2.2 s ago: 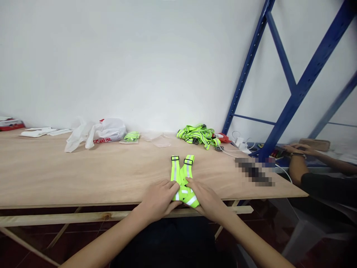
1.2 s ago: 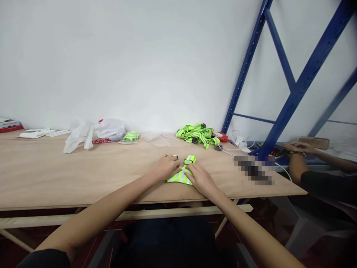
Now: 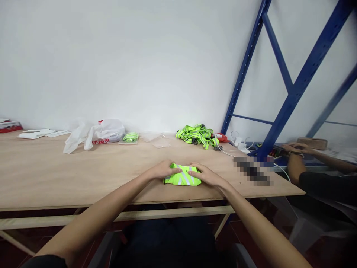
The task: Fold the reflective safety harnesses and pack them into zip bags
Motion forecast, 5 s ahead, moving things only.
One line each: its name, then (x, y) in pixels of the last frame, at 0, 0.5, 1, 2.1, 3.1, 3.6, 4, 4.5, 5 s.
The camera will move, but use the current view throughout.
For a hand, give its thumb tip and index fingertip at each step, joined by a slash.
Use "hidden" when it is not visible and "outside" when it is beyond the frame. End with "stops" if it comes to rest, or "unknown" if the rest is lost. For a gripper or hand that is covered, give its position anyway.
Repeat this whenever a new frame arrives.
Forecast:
neon yellow reflective harness: (183, 176) (183, 175) (181, 176) (179, 175) (193, 176) (195, 176) (195, 178) stops
clear plastic zip bag: (160, 141) (160, 141) (160, 141) (160, 141) (167, 141) (162, 160) (160, 159) (160, 159) (165, 159)
left hand: (182, 169)/(177, 171) (181, 168)/(172, 169) (181, 168)/(177, 166) (169, 153)/(169, 146) (164, 136)/(164, 138) (148, 149)/(143, 151) (182, 182)/(181, 169) (189, 186)/(194, 175) (177, 176)/(182, 156)
right hand: (188, 171)/(187, 171) (189, 169)/(192, 172) (187, 171)/(182, 168) (178, 182)/(177, 169) (193, 182)/(192, 170) (195, 182)/(193, 170) (195, 184)/(193, 171) (193, 191)/(191, 169) (194, 186)/(191, 171)

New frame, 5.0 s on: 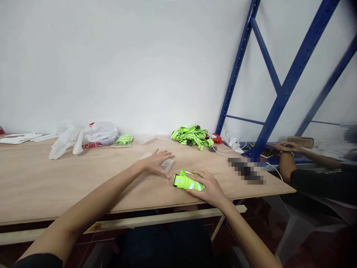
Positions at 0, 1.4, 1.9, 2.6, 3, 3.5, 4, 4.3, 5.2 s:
neon yellow reflective harness: (189, 182) (185, 183) (185, 185) (181, 183) (179, 183) (173, 181) (169, 179) (168, 178) (166, 178)
clear plastic zip bag: (158, 162) (166, 178) stops
left hand: (171, 179)/(176, 159) (178, 196)/(187, 171) (182, 200)/(192, 173) (184, 199)/(190, 174) (184, 198)/(188, 172) (184, 199)/(191, 171) (183, 199)/(190, 168) (183, 199)/(190, 168) (188, 194)/(188, 176)
right hand: (189, 189)/(185, 174) (185, 190)/(184, 173) (187, 191)/(188, 169) (183, 188)/(183, 174) (189, 185)/(183, 176) (184, 182)/(184, 182) (184, 185)/(177, 181) (183, 188)/(173, 184) (189, 187)/(182, 185)

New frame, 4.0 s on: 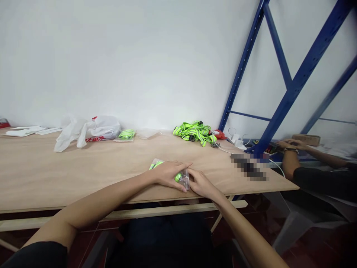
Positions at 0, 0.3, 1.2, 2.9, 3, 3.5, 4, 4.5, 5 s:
left hand: (186, 193)/(193, 164) (186, 193)/(193, 163) (190, 189)/(190, 171) (188, 188)/(188, 177) (188, 189)/(188, 177) (189, 188)/(189, 177) (189, 188)/(190, 175) (189, 187)/(190, 175) (190, 188)/(187, 177)
right hand: (186, 179)/(180, 176) (185, 182)/(176, 179) (191, 182)/(184, 179) (189, 187)/(182, 180) (189, 187)/(183, 180) (189, 186)/(183, 180) (188, 186)/(183, 180) (189, 186)/(183, 177) (189, 188)/(184, 186)

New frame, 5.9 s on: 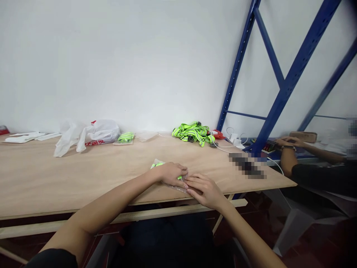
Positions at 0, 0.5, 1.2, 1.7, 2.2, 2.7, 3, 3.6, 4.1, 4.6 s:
neon yellow reflective harness: (168, 173) (168, 172) (166, 172) (168, 174) (167, 173) (171, 157) stops
clear plastic zip bag: (169, 174) (169, 174) (169, 174) (170, 177) (169, 175) (171, 155) stops
left hand: (188, 189)/(188, 176) (188, 188)/(187, 177) (188, 188)/(186, 178) (190, 176)/(187, 171) (188, 161)/(182, 161) (172, 135)/(170, 140) (169, 137)/(168, 140) (169, 139)/(169, 141) (172, 141)/(171, 143) (175, 141)/(173, 143)
right hand: (188, 189)/(182, 183) (188, 189)/(182, 184) (187, 188)/(182, 186) (185, 201)/(183, 184) (188, 185)/(184, 176) (185, 146)/(186, 147) (182, 138)/(184, 140) (178, 138)/(177, 139) (177, 140)/(176, 140) (175, 142)/(175, 142)

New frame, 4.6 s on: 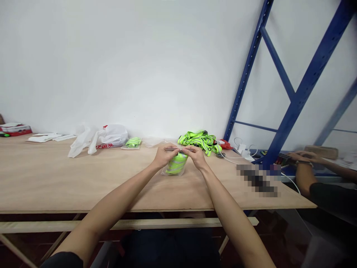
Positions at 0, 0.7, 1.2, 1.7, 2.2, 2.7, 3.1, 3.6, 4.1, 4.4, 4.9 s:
neon yellow reflective harness: (176, 164) (176, 163) (180, 155) (170, 159) (171, 158) (172, 157) (172, 157) (166, 153) (168, 145) stops
clear plastic zip bag: (176, 162) (175, 162) (180, 153) (170, 159) (171, 159) (172, 158) (172, 158) (166, 154) (167, 146) stops
left hand: (182, 149)/(180, 151) (178, 147)/(177, 148) (173, 159)/(171, 158) (164, 162)/(168, 154) (160, 156)/(164, 155) (177, 164)/(174, 165) (176, 166)/(178, 156) (167, 157)/(168, 158) (170, 161)/(169, 156) (171, 158)/(170, 155) (174, 157)/(176, 146)
right hand: (182, 150)/(181, 150) (185, 148)/(184, 148) (190, 146)/(188, 145) (171, 165)/(170, 162) (170, 162)/(177, 170) (182, 151)/(187, 160) (182, 151)/(187, 161) (182, 153)/(185, 162) (202, 157)/(202, 155) (205, 157)/(204, 154) (198, 129)/(196, 123)

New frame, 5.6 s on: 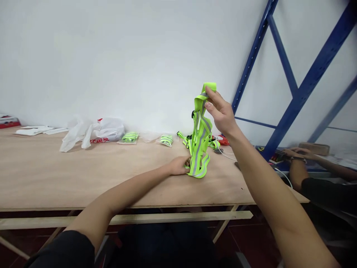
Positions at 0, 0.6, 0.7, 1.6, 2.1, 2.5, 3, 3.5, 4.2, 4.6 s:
neon yellow reflective harness: (200, 134) (172, 168) (171, 168) (166, 156) (161, 164) (161, 164) (166, 167) (170, 165) (167, 163) (168, 168)
left hand: (191, 170)/(195, 161) (143, 164)/(146, 163) (144, 164)/(146, 162) (107, 140)/(110, 139) (95, 149)/(100, 146) (102, 145)/(108, 138) (167, 166)/(171, 169) (173, 165)/(178, 162) (167, 154)/(168, 151) (177, 172)/(179, 171)
right hand: (206, 104)/(205, 86) (197, 135)/(191, 132) (193, 148)/(186, 142) (210, 136)/(206, 134) (209, 155)/(203, 153) (198, 159)/(197, 157) (186, 158)/(186, 156) (210, 130)/(206, 123) (231, 184)/(230, 179) (198, 174)/(197, 168)

